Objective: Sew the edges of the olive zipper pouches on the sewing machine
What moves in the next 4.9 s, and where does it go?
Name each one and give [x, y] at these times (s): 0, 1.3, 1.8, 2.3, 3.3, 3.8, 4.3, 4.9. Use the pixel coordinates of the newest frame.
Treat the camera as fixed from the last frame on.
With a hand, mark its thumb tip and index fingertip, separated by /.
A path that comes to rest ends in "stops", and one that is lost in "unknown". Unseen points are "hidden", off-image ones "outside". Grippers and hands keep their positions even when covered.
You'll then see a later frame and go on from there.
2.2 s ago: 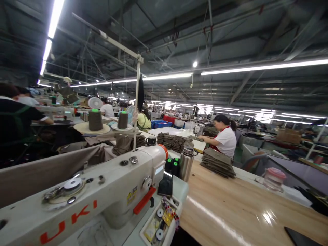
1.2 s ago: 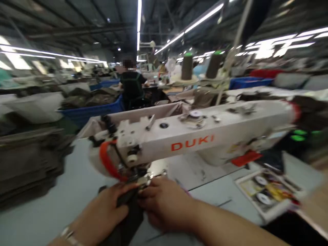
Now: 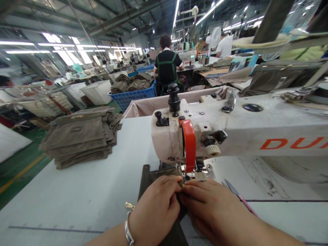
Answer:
olive zipper pouch: [161, 202] hidden hidden [166, 211] [163, 213] [162, 186] [160, 168] [156, 152]

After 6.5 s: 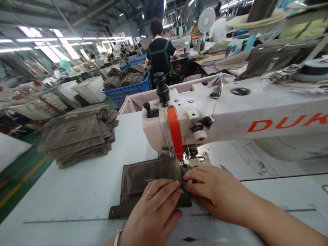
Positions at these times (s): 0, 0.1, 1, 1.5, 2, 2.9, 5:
olive zipper pouch: [151, 186] [151, 187] [152, 180] [149, 165] [150, 154] [148, 158] [150, 188]
left hand: [178, 208]/[184, 192] [178, 208]/[184, 193] [183, 197]/[188, 185] [178, 177]/[183, 168] [168, 170]/[174, 167] [176, 167]/[179, 166] [168, 233]/[169, 195]
right hand: [194, 193]/[184, 193] [194, 192]/[185, 193] [196, 184]/[180, 180] [195, 177]/[180, 165] [195, 164]/[198, 170] [187, 168]/[180, 167] unknown

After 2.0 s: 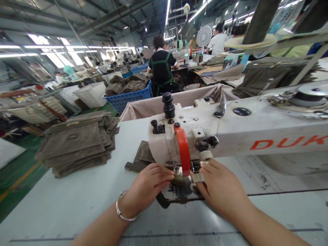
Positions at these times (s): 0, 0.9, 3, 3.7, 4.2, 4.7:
olive zipper pouch: [151, 164] [149, 168] [150, 202] hidden hidden hidden
olive zipper pouch: [72, 139] [72, 139] [72, 139] [72, 139] [67, 135] [130, 209]
left hand: [169, 182]/[175, 178] [177, 178]/[181, 178] outside/[170, 210] [37, 204]/[49, 189] [47, 132]/[49, 133] [119, 212]/[131, 200]
right hand: [197, 176]/[200, 182] [189, 180]/[182, 179] unknown

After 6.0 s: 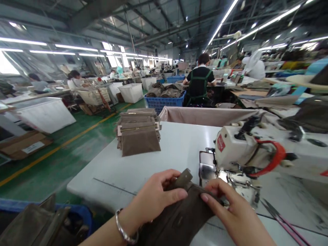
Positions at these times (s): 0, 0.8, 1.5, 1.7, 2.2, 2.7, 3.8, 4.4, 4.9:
olive zipper pouch: [177, 212] [223, 235] [227, 239] [192, 229] [188, 174] [192, 177] [195, 177] [199, 175] [197, 177]
left hand: [186, 195]/[186, 184] [212, 223]/[200, 203] [211, 217]/[197, 210] [201, 211]/[198, 210] [212, 166]/[212, 167] [210, 183]/[220, 179] [214, 213]/[221, 194] [216, 192]/[232, 190] [217, 200]/[227, 198]
right hand: [205, 196]/[206, 197] [247, 231]/[238, 233] unknown

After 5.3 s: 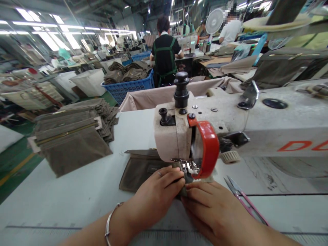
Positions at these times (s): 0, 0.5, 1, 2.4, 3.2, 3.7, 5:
olive zipper pouch: [151, 174] [153, 170] [153, 170] [148, 150] [167, 208] [164, 204] [165, 211]
left hand: [177, 189]/[188, 182] [177, 193]/[184, 191] [179, 194]/[187, 193] [176, 163]/[180, 162] [169, 176]/[181, 171] [150, 180]/[146, 169] [151, 235]/[166, 215]
right hand: [189, 208]/[181, 206] [198, 203]/[187, 202] [197, 202]/[185, 198] [193, 186]/[184, 176] [197, 196]/[180, 185] [194, 198]/[187, 180] outside

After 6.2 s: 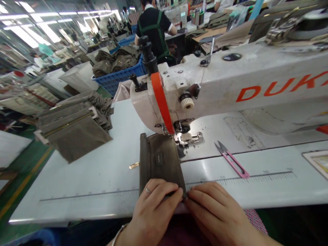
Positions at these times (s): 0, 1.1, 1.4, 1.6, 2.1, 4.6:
olive zipper pouch: [161, 167] [160, 167] [158, 156] [158, 150] [155, 138] hidden
left hand: [174, 198]/[182, 192] [176, 197]/[184, 199] [175, 185]/[182, 185] [173, 174]/[180, 176] [171, 153]/[176, 153] unknown
right hand: [196, 209]/[184, 204] [196, 208]/[187, 200] [189, 192]/[180, 184] [189, 183]/[178, 177] [184, 164]/[174, 157] unknown

